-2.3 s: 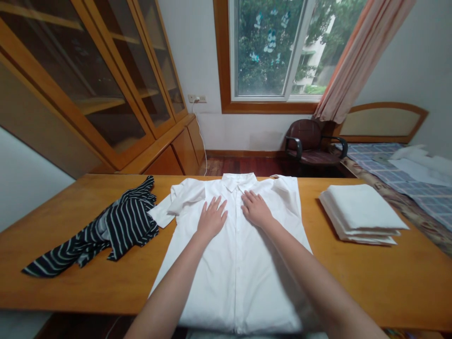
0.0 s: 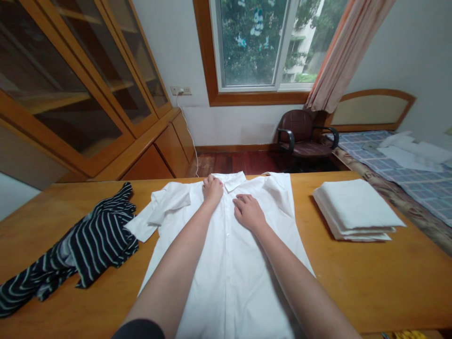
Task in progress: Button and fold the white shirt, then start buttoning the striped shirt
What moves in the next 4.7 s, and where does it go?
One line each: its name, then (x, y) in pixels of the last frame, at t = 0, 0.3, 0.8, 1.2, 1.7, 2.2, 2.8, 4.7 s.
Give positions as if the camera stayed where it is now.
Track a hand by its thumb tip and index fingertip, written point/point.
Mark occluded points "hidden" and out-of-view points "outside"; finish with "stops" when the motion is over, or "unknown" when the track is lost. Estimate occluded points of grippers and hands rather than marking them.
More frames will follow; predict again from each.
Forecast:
white button-up shirt: (227, 245) (226, 245) (226, 248) (226, 248) (224, 248) (224, 250) (223, 255) (223, 251)
left hand: (221, 184)/(222, 186) (223, 188)/(223, 184) (214, 208)/(211, 198) (204, 212)/(199, 199) (199, 212)/(196, 200) (234, 228)/(236, 213) (232, 228)/(236, 214) (204, 210)/(210, 208)
right hand: (237, 208)/(233, 202) (237, 208)/(233, 201) (240, 207)/(240, 196) (265, 207)/(262, 203) (286, 191)/(292, 185) (296, 184)/(295, 184) (292, 209)/(279, 213) (227, 275)/(216, 262)

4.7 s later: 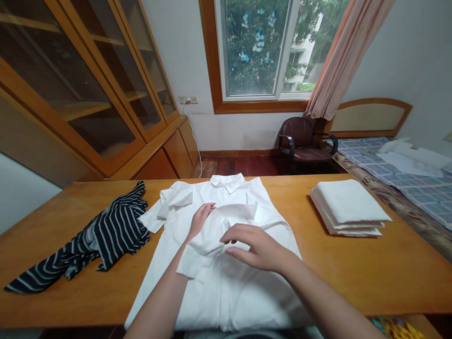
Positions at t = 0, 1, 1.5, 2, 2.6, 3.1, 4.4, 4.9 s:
white button-up shirt: (226, 243) (239, 243) (241, 242) (241, 242) (246, 239) stops
left hand: (209, 206)/(215, 204) (209, 231)/(214, 220) (208, 274)/(220, 263) (216, 238)/(220, 224) (219, 221)/(221, 209) (209, 236)/(211, 236) (213, 221)/(213, 215) (213, 222)/(216, 219)
right hand: (231, 252)/(222, 242) (300, 211)/(297, 209) (294, 223)/(283, 221) (264, 209)/(264, 199) (270, 200)/(272, 191) (277, 200)/(276, 193) (238, 246)/(232, 222) (238, 234)/(236, 237)

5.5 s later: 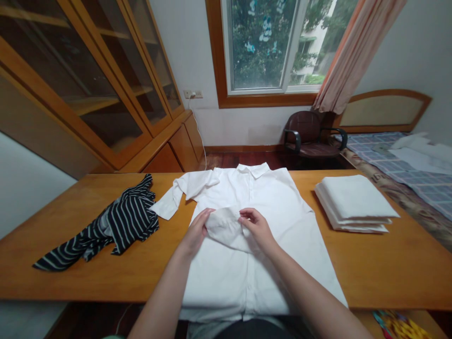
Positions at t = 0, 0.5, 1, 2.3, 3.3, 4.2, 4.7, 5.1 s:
left hand: (211, 211)/(216, 214) (219, 227)/(220, 225) (219, 219)/(220, 220) (226, 231)/(226, 229) (231, 225)/(230, 226) (231, 223)/(231, 225) stops
right hand: (240, 218)/(240, 213) (231, 232)/(230, 226) (227, 235)/(223, 228) (232, 228)/(229, 228) (236, 227)/(235, 228) stops

